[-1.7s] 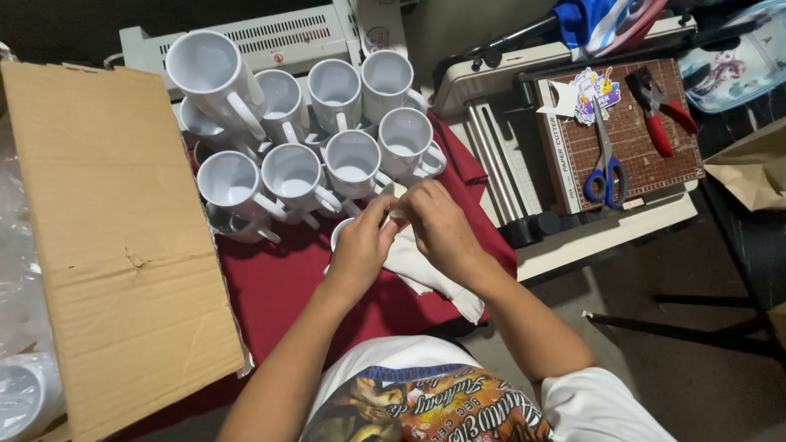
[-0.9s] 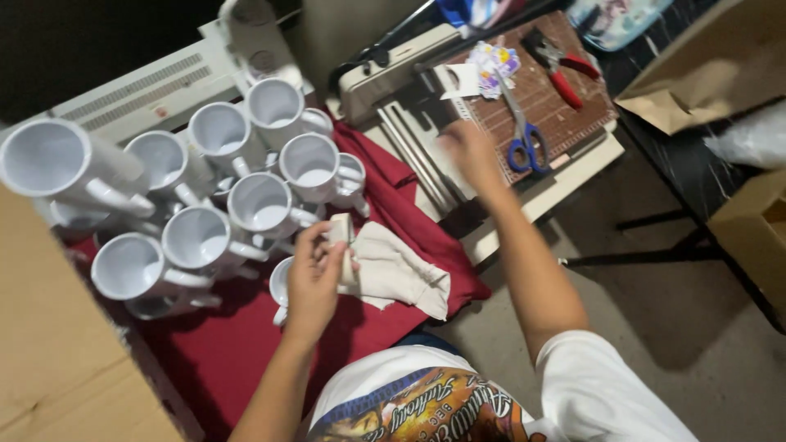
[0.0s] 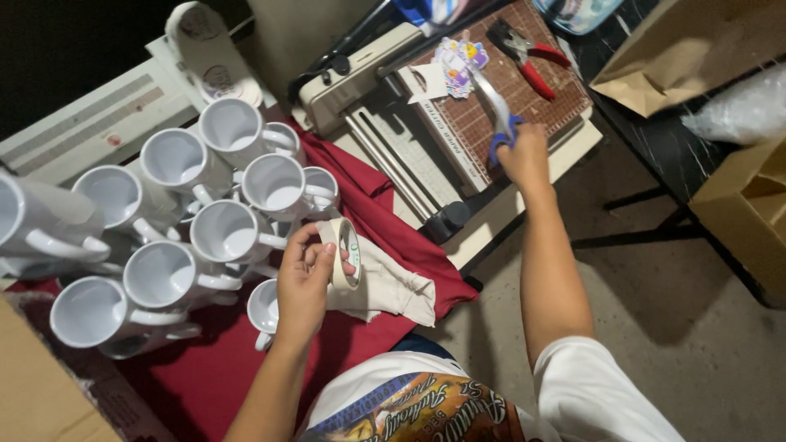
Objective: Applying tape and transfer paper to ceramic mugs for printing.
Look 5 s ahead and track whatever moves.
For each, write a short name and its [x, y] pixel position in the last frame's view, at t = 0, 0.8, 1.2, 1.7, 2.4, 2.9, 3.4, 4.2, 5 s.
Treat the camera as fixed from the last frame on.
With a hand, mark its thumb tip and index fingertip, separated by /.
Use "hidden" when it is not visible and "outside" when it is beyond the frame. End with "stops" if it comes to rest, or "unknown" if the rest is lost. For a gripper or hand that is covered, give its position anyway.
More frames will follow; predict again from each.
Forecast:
roll of masking tape: [345, 254] [223, 318] [212, 314] [228, 312] [210, 314] [224, 314] [228, 313] [231, 310] [239, 317]
blue-handled scissors: [500, 117] [282, 246] [295, 219] [193, 264] [261, 242] [284, 247] [272, 255] [286, 248] [224, 243]
left hand: [329, 247]/[325, 226] [199, 310]/[184, 290] [204, 311]/[187, 289] [226, 306]/[186, 276] [199, 307]/[181, 274] [220, 306]/[199, 271] [226, 306]/[209, 272] [231, 306]/[214, 270] [240, 313]/[220, 281]
right hand: [505, 145]/[514, 133] [353, 249]/[318, 211] [340, 231]/[331, 205] [218, 293]/[224, 270] [319, 288]/[307, 225] [347, 285]/[351, 223] [334, 278]/[317, 226] [337, 254]/[332, 228] [234, 279]/[239, 260]

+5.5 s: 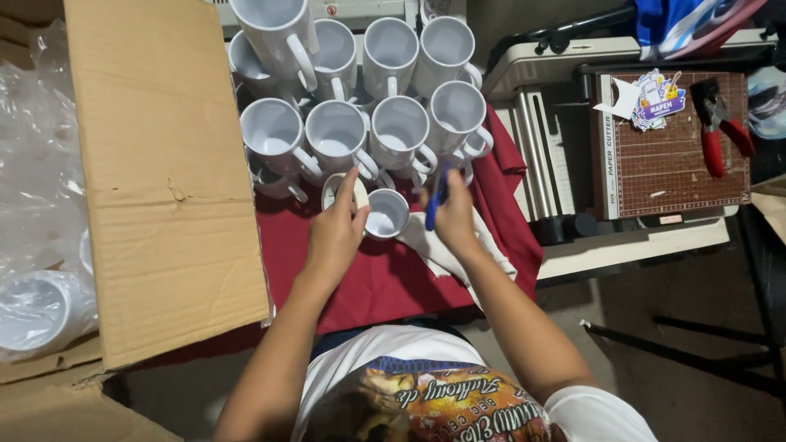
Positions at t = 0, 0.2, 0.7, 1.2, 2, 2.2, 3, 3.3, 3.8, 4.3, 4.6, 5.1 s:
roll of masking tape: [344, 196] [354, 209] [361, 208] [379, 204] [398, 208] [403, 203] [396, 208] [405, 216] [405, 218] stops
blue-handled scissors: [440, 182] [408, 181] [401, 175] [449, 188] [443, 166] [446, 168] [483, 200] [476, 196] [471, 194] [472, 196] [473, 198] [475, 201]
left hand: [371, 209]/[353, 168] [373, 222]/[364, 187] [376, 223]/[359, 186] [389, 219]/[382, 198] [407, 223]/[406, 190] [410, 221]/[412, 186] [390, 202]/[393, 178] [401, 209]/[405, 180] [403, 208]/[409, 183] [405, 210]/[411, 186] stops
right hand: [420, 190]/[434, 183] [415, 203]/[416, 187] [416, 207]/[415, 184] [422, 208]/[430, 196] [417, 202]/[424, 183] [419, 202]/[427, 182] [502, 268]/[525, 210] [536, 226]/[512, 190] [529, 221]/[511, 195] [503, 243]/[508, 197] [512, 236]/[505, 195] [506, 247]/[522, 212]

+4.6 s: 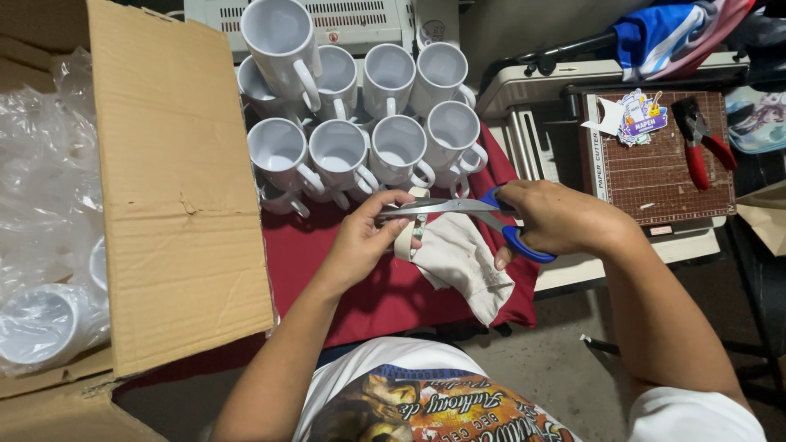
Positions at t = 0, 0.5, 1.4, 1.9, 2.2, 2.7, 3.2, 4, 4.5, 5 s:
roll of masking tape: [408, 231] [407, 234] [405, 232] [382, 219] [380, 223] [386, 223] [471, 225] [619, 155] [611, 143] [611, 143]
blue-handled scissors: [469, 207] [472, 210] [457, 168] [445, 202] [418, 200] [435, 209] [622, 199] [611, 196] [621, 180] [621, 180]
white ceramic mug: [391, 225] [391, 225] [391, 225] [391, 225] [391, 225] [391, 225] [391, 225] [391, 225] [391, 225] [371, 231]
left hand: [405, 222]/[412, 200] [407, 223]/[413, 201] [409, 223]/[415, 196] [382, 228]/[376, 193] [383, 235]/[375, 200] [386, 235]/[379, 201] [463, 241]/[467, 210] [600, 186]/[627, 173] [477, 222]/[483, 205] [368, 257]/[333, 225]
right hand: [508, 243]/[500, 204] [502, 253]/[516, 220] [422, 201]/[432, 185] [423, 212]/[435, 211] [406, 221]/[421, 217] [412, 225]/[426, 225] [597, 224]/[614, 210] [606, 211]/[625, 200] [613, 196]/[616, 189] [381, 228]/[392, 213]

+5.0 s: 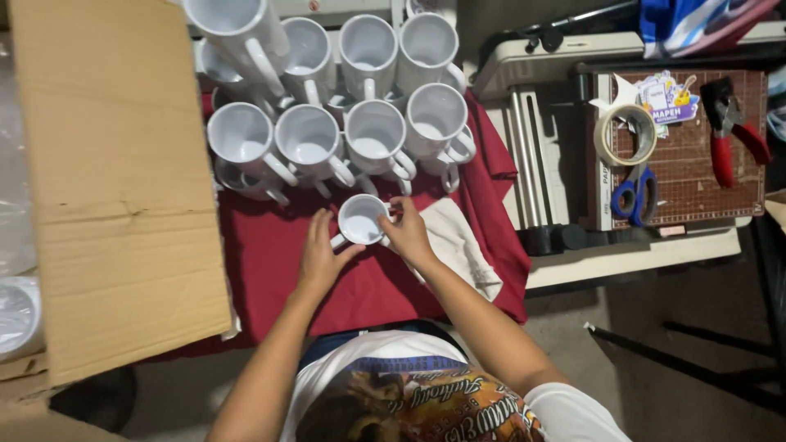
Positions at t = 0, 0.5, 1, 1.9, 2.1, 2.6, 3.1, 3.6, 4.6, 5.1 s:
white ceramic mug: [364, 220] [375, 223] [375, 223] [375, 223] [375, 223] [375, 223] [375, 223] [380, 211] [409, 213] [412, 205]
printed transfer paper strip: [430, 6] [430, 6] [430, 6] [440, 11] [441, 7] outside [443, 75] [496, 134] [470, 226] [427, 230]
left hand: [362, 246]/[326, 212] [357, 259]/[331, 223] [388, 190]/[379, 165] [416, 64]/[413, 45] [415, 68]/[411, 48] [401, 63]/[406, 53] [411, 85]/[415, 79] [384, 194]/[363, 158] [384, 232]/[373, 229] [391, 229]/[373, 221]
right hand: [376, 216]/[389, 201] [426, 204]/[437, 190] [494, 41]/[496, 34] [441, 65]/[448, 51] [453, 55]/[452, 53] [484, 6]/outside [503, 93]/[529, 56] [508, 159]/[505, 150] [483, 224]/[505, 192] [424, 222]/[454, 192]

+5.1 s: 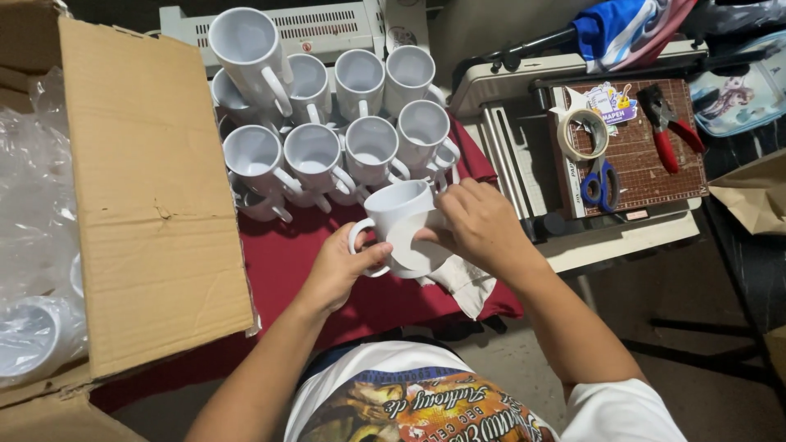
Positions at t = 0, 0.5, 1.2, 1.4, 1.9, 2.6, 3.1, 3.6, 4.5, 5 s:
white ceramic mug: [402, 225] [395, 222] [410, 229] [417, 228] [438, 221] [439, 214] [431, 210] [425, 210] [415, 215] [414, 222]
printed transfer paper strip: [421, 242] [410, 235] [420, 242] [427, 244] [445, 239] [448, 235] [442, 233] [436, 230] [410, 235] [411, 243]
left hand: [386, 247]/[368, 241] [375, 245]/[373, 233] [391, 248]/[392, 223] [397, 249]/[397, 229] [414, 238]/[398, 221] [431, 251]/[410, 199] [425, 251]/[394, 185] [420, 247]/[402, 193] [419, 250]/[385, 181] [415, 258]/[401, 184]
right hand: [418, 234]/[442, 205] [406, 250]/[438, 207] [426, 247]/[436, 193] [432, 248]/[430, 195] [448, 240]/[432, 196] [455, 239]/[430, 193] [444, 237]/[434, 191] [431, 234]/[428, 190] [459, 261]/[501, 158] [439, 258]/[409, 183]

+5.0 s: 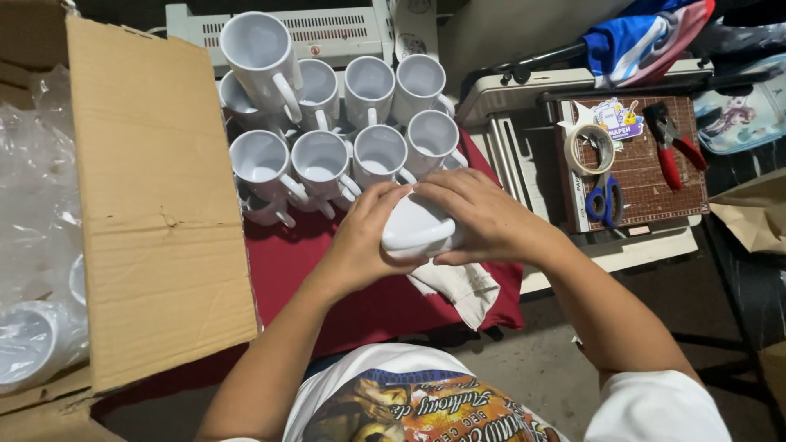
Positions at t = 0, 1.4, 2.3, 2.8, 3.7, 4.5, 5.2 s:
white ceramic mug: [420, 225] [417, 224] [397, 195] [392, 199] [393, 200] [391, 204] [388, 198]
printed transfer paper strip: [418, 246] [426, 245] [386, 227] [401, 223] stops
left hand: [421, 261]/[409, 186] [410, 247]/[395, 197] [357, 226]/[362, 163] [385, 239]/[362, 170] [403, 226]/[370, 176] [399, 229]/[364, 180] [396, 229]/[356, 174]
right hand: [446, 262]/[418, 186] [432, 238]/[408, 184] [477, 197]/[460, 206] [496, 182]/[496, 185] [422, 210]/[424, 196] [414, 205]/[426, 171] [406, 196]/[424, 170]

